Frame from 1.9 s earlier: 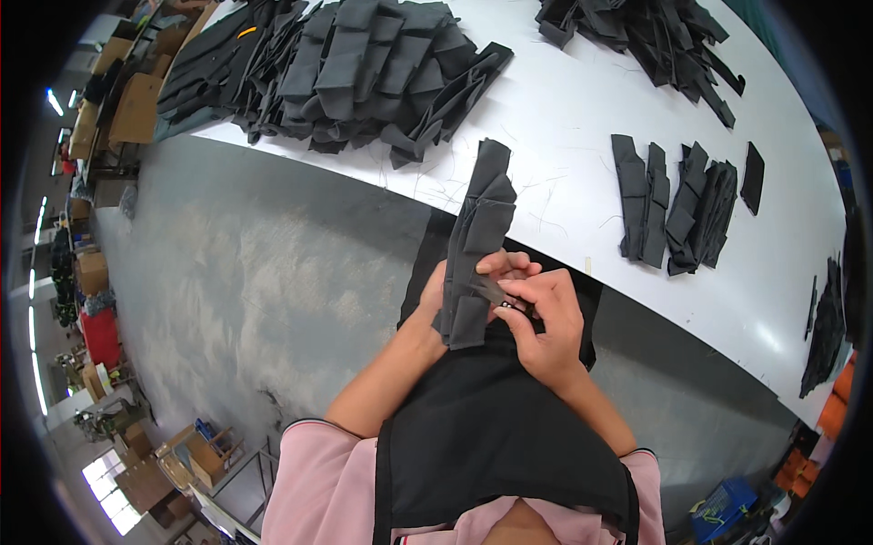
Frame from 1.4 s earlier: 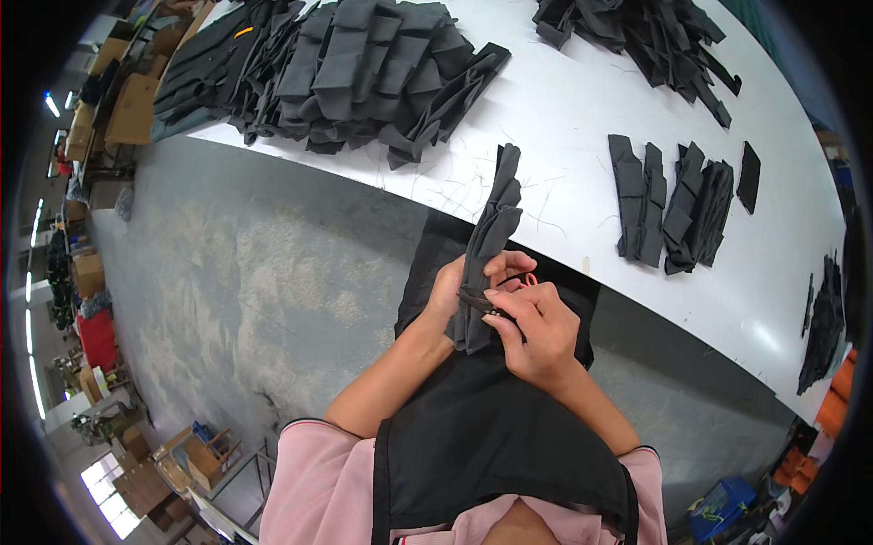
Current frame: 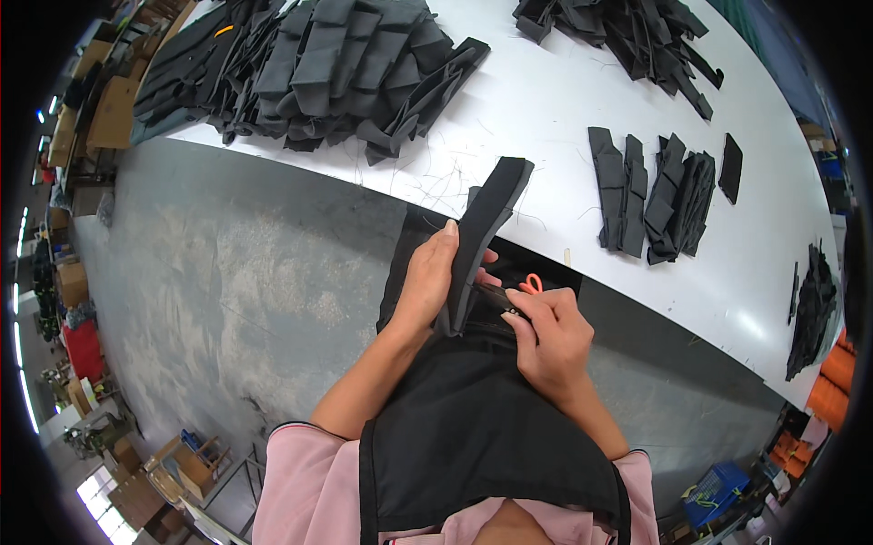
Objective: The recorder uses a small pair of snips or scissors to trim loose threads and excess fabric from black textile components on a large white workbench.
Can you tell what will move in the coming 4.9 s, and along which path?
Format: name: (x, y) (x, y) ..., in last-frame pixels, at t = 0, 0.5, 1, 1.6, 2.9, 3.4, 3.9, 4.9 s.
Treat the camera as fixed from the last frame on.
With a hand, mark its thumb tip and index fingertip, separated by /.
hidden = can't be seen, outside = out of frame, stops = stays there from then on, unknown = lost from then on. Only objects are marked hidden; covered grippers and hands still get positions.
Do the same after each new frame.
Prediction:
dark gray sewn fabric strip: (477, 243) (484, 250) (490, 242) (496, 251) (499, 274) (499, 277) (498, 275) (494, 282)
black thread snips with orange loop: (506, 302) (500, 309) (527, 301) (545, 306) (548, 272) (529, 260) (548, 268) (598, 244)
left hand: (451, 219)/(483, 240) (459, 223)/(490, 247) (462, 224)/(487, 247) (495, 232)/(514, 239) (506, 255)/(514, 255) (515, 262)/(518, 252) (510, 269)/(515, 252) (516, 253)/(529, 235)
right hand: (512, 315)/(518, 295) (505, 320)/(510, 301) (512, 314)/(526, 279) (521, 304)/(532, 299) (552, 279)/(558, 259) (528, 266)/(532, 246) (548, 271)/(554, 249) (580, 246)/(595, 227)

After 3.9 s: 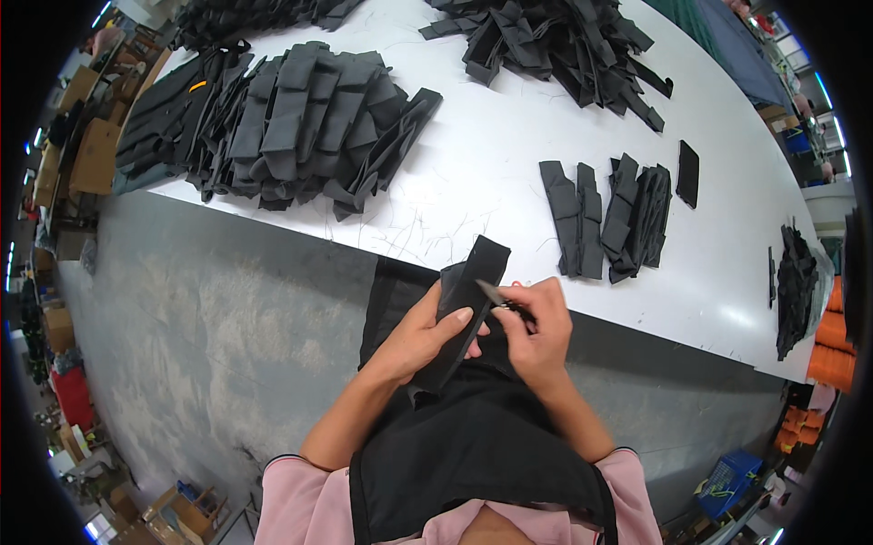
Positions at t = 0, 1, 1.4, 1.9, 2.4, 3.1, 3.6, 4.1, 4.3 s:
dark gray sewn fabric strip: (460, 313) (456, 321) (474, 288) (473, 279) (453, 308) (460, 310) (462, 316) (464, 319) (467, 322)
black thread snips with orange loop: (505, 302) (549, 275) (537, 284) (539, 259) (527, 262) (493, 302) stops
left hand: (469, 308)/(475, 291) (472, 293)/(486, 273) (482, 305)/(487, 271) (479, 308)/(482, 268) (469, 297)/(471, 288) (470, 308)/(464, 273) (473, 313)/(472, 286) (475, 317)/(474, 285) (479, 318)/(479, 286)
right hand: (506, 305)/(508, 285) (533, 279)/(545, 259) (532, 288)/(539, 271) (512, 263)/(515, 266) (513, 267)/(519, 255) (497, 312)/(502, 293) (505, 312)/(504, 297) (494, 315)/(498, 306) (491, 314)/(496, 304)

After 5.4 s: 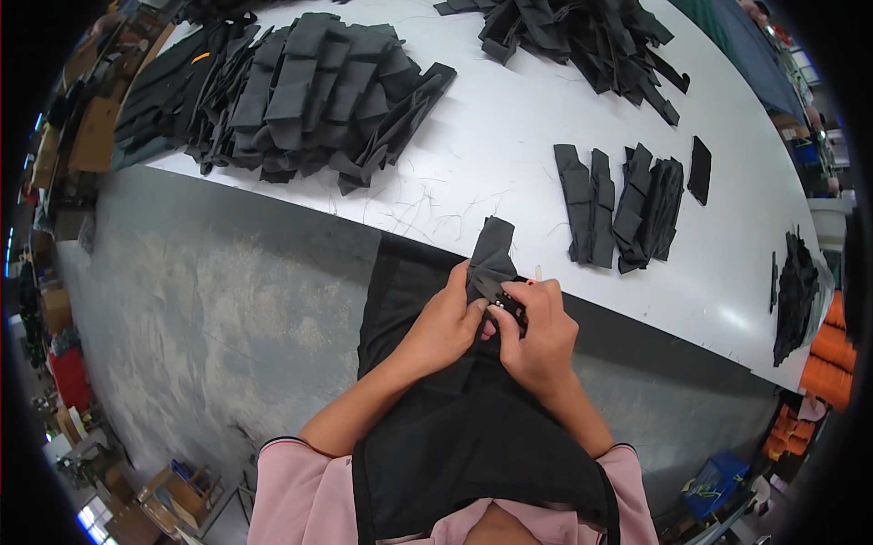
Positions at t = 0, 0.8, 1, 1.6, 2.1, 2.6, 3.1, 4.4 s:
dark gray sewn fabric strip: (479, 294) (481, 311) (481, 313) (477, 313) (475, 303) (463, 280) (463, 261) (467, 273)
black thread snips with orange loop: (502, 300) (512, 305) (513, 306) (540, 302) (498, 323) (507, 269) (493, 299) (479, 295)
left hand: (484, 299)/(478, 264) (492, 310)/(497, 285) (492, 311)/(497, 289) (492, 309)/(493, 289) (481, 298)/(475, 290) (467, 283)/(476, 280) (458, 259)/(473, 251) (465, 290)/(465, 269)
right hand: (500, 307)/(511, 288) (510, 307)/(519, 295) (510, 308)/(520, 298) (529, 306)/(546, 291) (485, 330)/(486, 313) (493, 269)/(494, 248) (497, 309)/(503, 288) (481, 308)/(485, 283)

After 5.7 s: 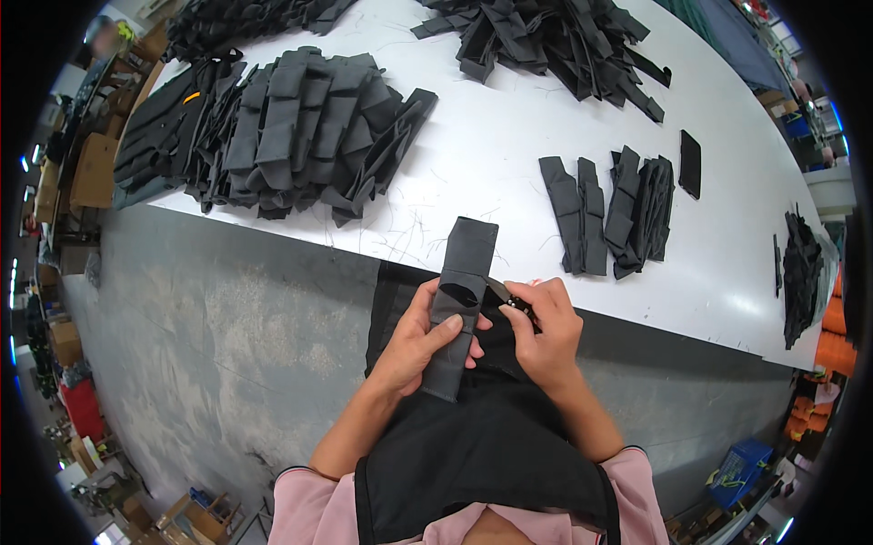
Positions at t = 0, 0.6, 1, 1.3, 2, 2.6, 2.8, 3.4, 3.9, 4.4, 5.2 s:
dark gray sewn fabric strip: (458, 307) (464, 304) (464, 309) (464, 304) (480, 302) (463, 272) (422, 250) (374, 230) (383, 237) (385, 234) (401, 235)
black thread snips with orange loop: (511, 300) (486, 292) (486, 298) (489, 289) (498, 275) (614, 303) (530, 330) (493, 323) (470, 322) (451, 331) (458, 290)
left hand: (463, 317)/(459, 282) (467, 320)/(460, 280) (471, 325)/(463, 286) (468, 320)/(462, 284) (477, 316)/(477, 285) (460, 292)/(460, 278) (418, 251)/(431, 237) (362, 222)/(381, 215) (372, 227)/(388, 221) (373, 223)/(393, 218) (394, 237)/(412, 224)
right hand: (507, 304)/(512, 285) (503, 302)/(491, 277) (500, 309)/(487, 280) (496, 301)/(485, 273) (499, 281)/(493, 261) (579, 293)/(585, 289) (523, 314)/(515, 314) (464, 327)/(458, 317) (464, 329)/(467, 307) (453, 338)/(450, 319) (450, 302)/(455, 284)

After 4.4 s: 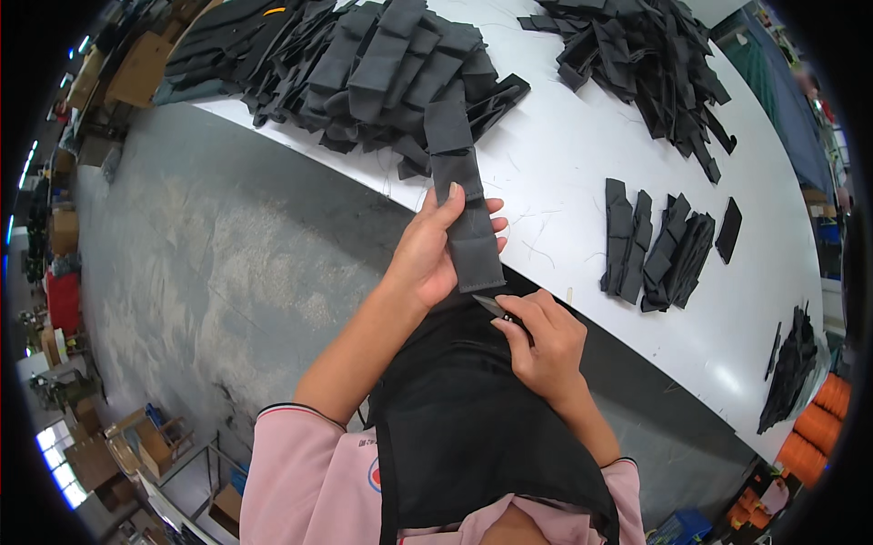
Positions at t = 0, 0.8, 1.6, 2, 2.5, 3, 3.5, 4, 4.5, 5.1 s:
dark gray sewn fabric strip: (461, 199) (481, 204) (483, 224) (486, 226) (490, 228) (491, 231) (510, 290) (516, 311) (485, 317) (487, 317)
black thread snips with orange loop: (501, 312) (521, 274) (522, 304) (516, 303) (500, 305) (499, 306) (534, 278) (538, 244) (548, 321) (545, 317)
left hand: (455, 183)/(470, 186) (477, 203)/(492, 197) (483, 205)/(493, 207) (491, 213)/(498, 212) (491, 215)/(502, 216) (489, 218)/(502, 222) (506, 309)/(509, 257) (527, 337)/(505, 304) (501, 294)/(499, 277) (504, 305)/(502, 275)
right hand: (499, 319)/(505, 300) (509, 284)/(521, 267) (520, 314)/(530, 288) (520, 316)/(525, 292) (502, 314)/(512, 296) (500, 315)/(511, 300) (539, 283)/(535, 254) (527, 249)/(522, 255) (538, 328)/(554, 305) (539, 323)/(549, 305)

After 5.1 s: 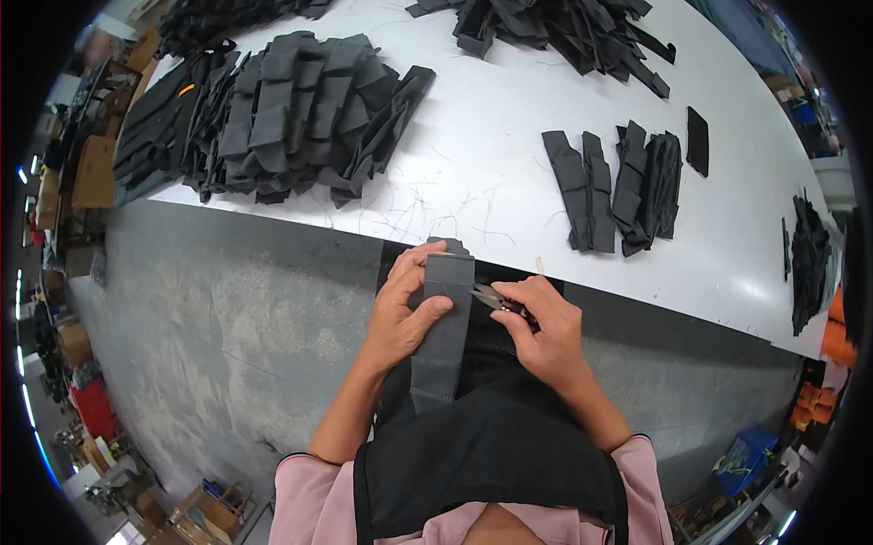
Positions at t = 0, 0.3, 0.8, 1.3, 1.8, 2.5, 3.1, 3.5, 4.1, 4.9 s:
dark gray sewn fabric strip: (445, 319) (444, 319) (445, 321) (448, 317) (451, 314) (457, 315) (459, 317) (450, 293) (459, 261) (459, 273)
black thread snips with orange loop: (503, 302) (505, 309) (501, 301) (514, 307) (517, 307) (506, 295) (487, 297) (515, 358) (529, 284) (489, 281)
left hand: (456, 303)/(450, 273) (454, 303)/(449, 273) (455, 305)/(449, 275) (466, 328)/(452, 274) (469, 332)/(454, 276) (476, 343)/(459, 289) (485, 352)/(475, 289) (438, 221)/(450, 231) (428, 249)/(423, 230) (459, 276)/(460, 271)
right hand: (500, 309)/(502, 290) (501, 316)/(505, 293) (499, 306)/(501, 287) (511, 313)/(514, 289) (514, 314)/(517, 290) (514, 309)/(511, 287) (501, 309)/(495, 288) (493, 342)/(492, 307) (502, 282)/(502, 278) (500, 291)/(504, 273)

